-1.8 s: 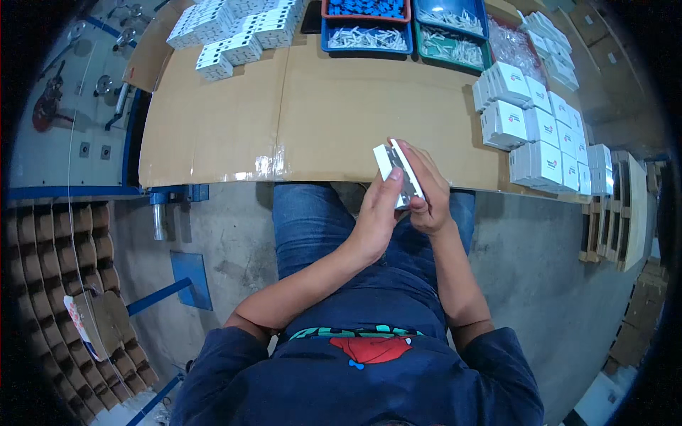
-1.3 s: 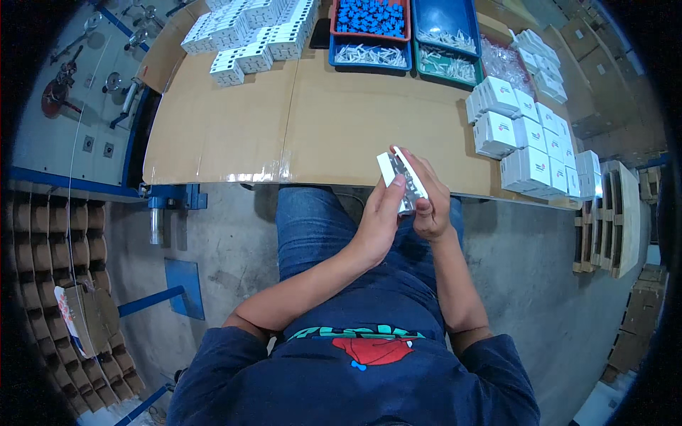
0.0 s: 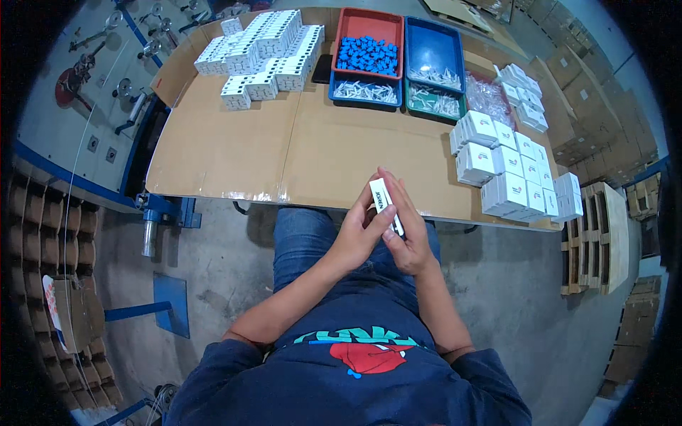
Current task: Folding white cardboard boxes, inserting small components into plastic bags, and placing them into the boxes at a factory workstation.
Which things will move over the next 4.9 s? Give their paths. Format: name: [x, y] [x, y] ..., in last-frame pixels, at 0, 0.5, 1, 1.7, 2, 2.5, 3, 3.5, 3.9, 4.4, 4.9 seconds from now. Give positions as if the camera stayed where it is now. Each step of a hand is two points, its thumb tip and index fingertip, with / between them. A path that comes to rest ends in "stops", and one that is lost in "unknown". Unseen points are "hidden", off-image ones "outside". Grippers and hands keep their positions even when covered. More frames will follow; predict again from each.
white plastic box base with ports: [382, 202] [385, 196] [384, 193] [369, 183] [372, 184] [367, 179] [367, 188] [370, 187] [376, 186] [374, 192] [376, 198]
white square box cover: [394, 209] [394, 196] [395, 191] [363, 187] [365, 188] [376, 184] [382, 199] [379, 187] [385, 190] [384, 194] [387, 201]
left hand: [393, 207]/[383, 174] [397, 200]/[385, 170] [394, 197]/[379, 171] [386, 201]/[358, 161] [389, 209]/[364, 161] [381, 195]/[364, 159] [366, 178]/[374, 177] [383, 183]/[368, 165] [395, 198]/[374, 165] [389, 199]/[374, 174] [388, 206]/[375, 181]
right hand: [380, 231]/[385, 178] [401, 207]/[395, 181] [400, 202]/[392, 180] [377, 222]/[376, 173] [376, 221]/[378, 163] [374, 224]/[377, 162] [369, 218]/[372, 170] [383, 211]/[382, 181] [386, 210]/[385, 173] [385, 209]/[384, 177] [388, 214]/[387, 184]

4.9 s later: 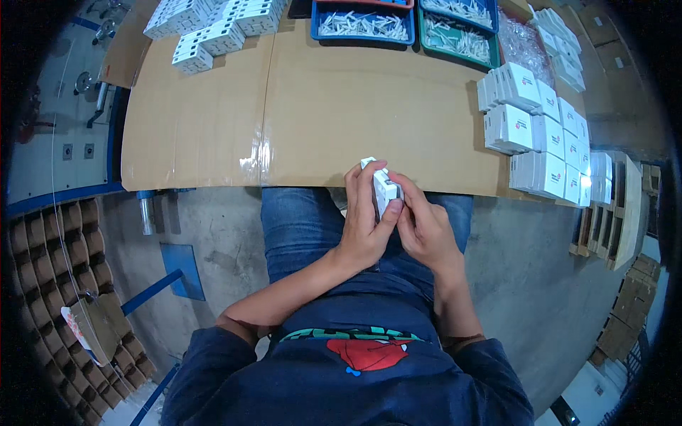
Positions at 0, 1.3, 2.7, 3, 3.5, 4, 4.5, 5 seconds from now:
white plastic box base with ports: [382, 190] [383, 189] [386, 182] [384, 180] [382, 180] [377, 176] [375, 177] [369, 169]
white square box cover: [395, 193] [403, 190] [399, 186] [400, 185] [399, 186] [394, 182] [392, 183] [386, 160]
left hand: [397, 201]/[379, 164] [376, 172]/[396, 167] [398, 225]/[372, 145] [397, 225]/[368, 142] [394, 217]/[366, 138] [393, 211]/[363, 140] [391, 208]/[362, 142] [343, 151]/[375, 149]
right hand: [397, 208]/[395, 170] [394, 230]/[382, 167] [393, 215]/[387, 155] [396, 213]/[400, 152] [393, 210]/[398, 159] [392, 199]/[396, 157] [390, 195]/[394, 154] [382, 202]/[387, 158]

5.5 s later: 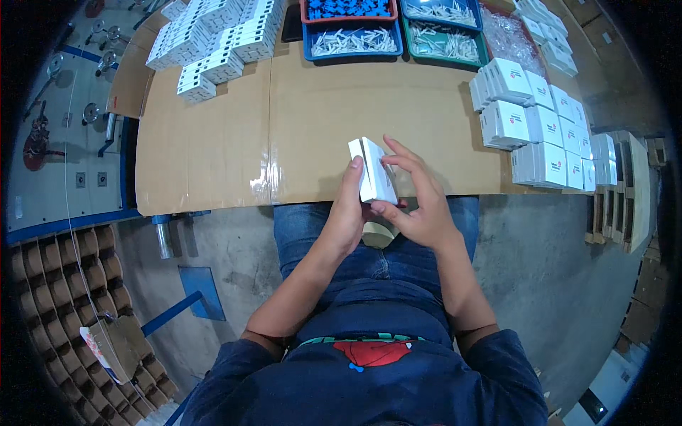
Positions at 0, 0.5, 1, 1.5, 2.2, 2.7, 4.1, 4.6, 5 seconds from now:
white plastic box base with ports: [361, 168] [373, 179] [381, 178] [357, 157] [355, 144] stops
white square box cover: [378, 171] [391, 185] [422, 166] [415, 147] [415, 144] [418, 139] stops
small clear plastic bag: hidden hidden hidden hidden hidden hidden hidden [519, 36] [543, 55]
left hand: [355, 157]/[382, 160] [366, 170]/[394, 165] [363, 165]/[381, 154] [361, 178]/[336, 135] [363, 164]/[331, 129] [360, 170]/[323, 136] [364, 187]/[325, 144] [365, 183]/[319, 143] [339, 162]/[306, 137]
right hand: [373, 208]/[384, 151] [380, 210]/[375, 158] [420, 188]/[429, 132] [398, 167]/[421, 149] [407, 162]/[417, 148] [419, 157]/[428, 144] [508, 52]/[501, 47] [520, 41]/[521, 42] [543, 50]/[543, 52]

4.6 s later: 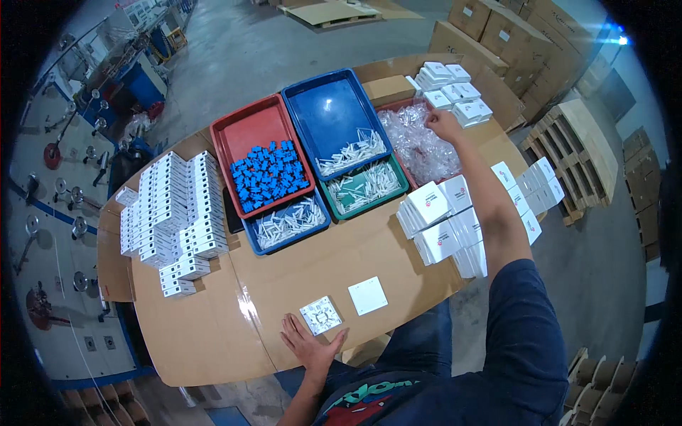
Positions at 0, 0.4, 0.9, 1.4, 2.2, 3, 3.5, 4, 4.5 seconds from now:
small clear plastic bag: [425, 120] [446, 170] [382, 305] [358, 317] [365, 319] [361, 323] [358, 326] stops
left hand: [341, 332]/[293, 316] [314, 331]/[283, 322] [376, 310]/[374, 308] [352, 315]/[350, 312] [359, 323]/[351, 318] [356, 324]/[350, 321] [349, 322]/[350, 319] [343, 318]/[348, 315] [340, 318]/[346, 318]
right hand: [428, 126]/[429, 125] [445, 165]/[446, 166] [394, 305]/[395, 305] [381, 310]/[376, 312] [372, 319]/[370, 317] [372, 324]/[363, 320] [367, 334]/[362, 328] [367, 327]/[360, 319] [365, 332]/[366, 326]

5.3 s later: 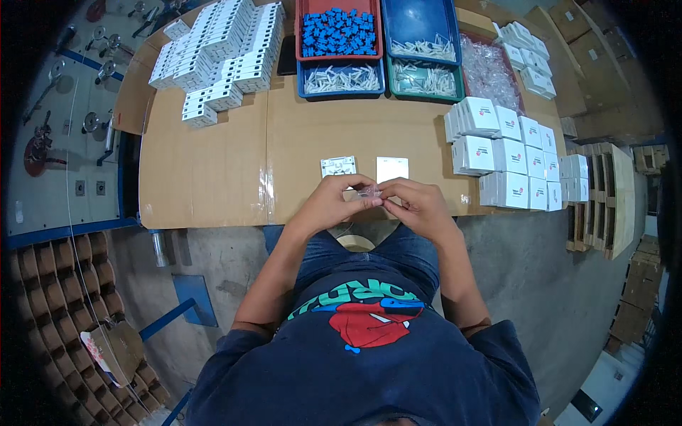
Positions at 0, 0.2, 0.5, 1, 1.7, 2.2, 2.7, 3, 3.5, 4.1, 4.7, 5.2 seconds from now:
small clear plastic bag: [363, 195] [363, 193] [370, 193] [370, 197] [358, 191] [320, 187] [325, 191] [325, 191] [325, 190] [324, 188] [332, 181] [334, 186]
small thin white component: hidden hidden hidden hidden hidden hidden hidden hidden [422, 42] [426, 35] [378, 132] [347, 181]
left hand: [376, 203]/[375, 189] [379, 202]/[375, 186] [379, 203]/[377, 184] [383, 210]/[378, 187] [371, 201]/[361, 182] [331, 188]/[316, 177] [333, 191]/[318, 182] [336, 189]/[320, 181] [336, 189]/[320, 180] [336, 186]/[320, 179] [342, 180]/[323, 173] [343, 188]/[330, 175]
right hand: [385, 204]/[384, 196] [389, 203]/[385, 193] [390, 200]/[381, 190] [387, 197]/[382, 191] [407, 169]/[403, 163] [425, 76]/[425, 72] [414, 57]/[407, 47] [420, 48]/[420, 41] [419, 47]/[421, 42] [422, 35]/[426, 34] [380, 131]/[375, 130] [343, 184]/[343, 180]

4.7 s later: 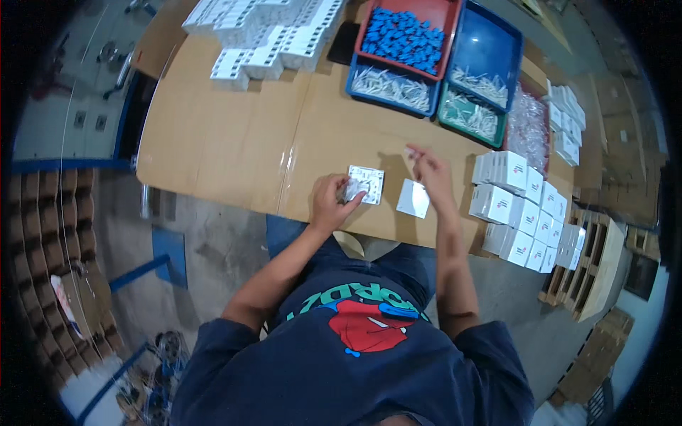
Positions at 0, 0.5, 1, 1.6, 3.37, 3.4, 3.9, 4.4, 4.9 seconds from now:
small thin white component: [410, 155] [367, 195] hidden hidden hidden hidden hidden hidden hidden
small thin white component: hidden hidden hidden [418, 108] [364, 187] [364, 187] [357, 185] hidden hidden
right hand: [413, 156]/[408, 152] [362, 197]/[363, 193] [357, 200]/[356, 195] [414, 107]/[414, 105] [362, 187]/[365, 183] [361, 187]/[365, 183] [359, 184]/[361, 180] [370, 181]/[367, 179] [461, 119]/[459, 112]

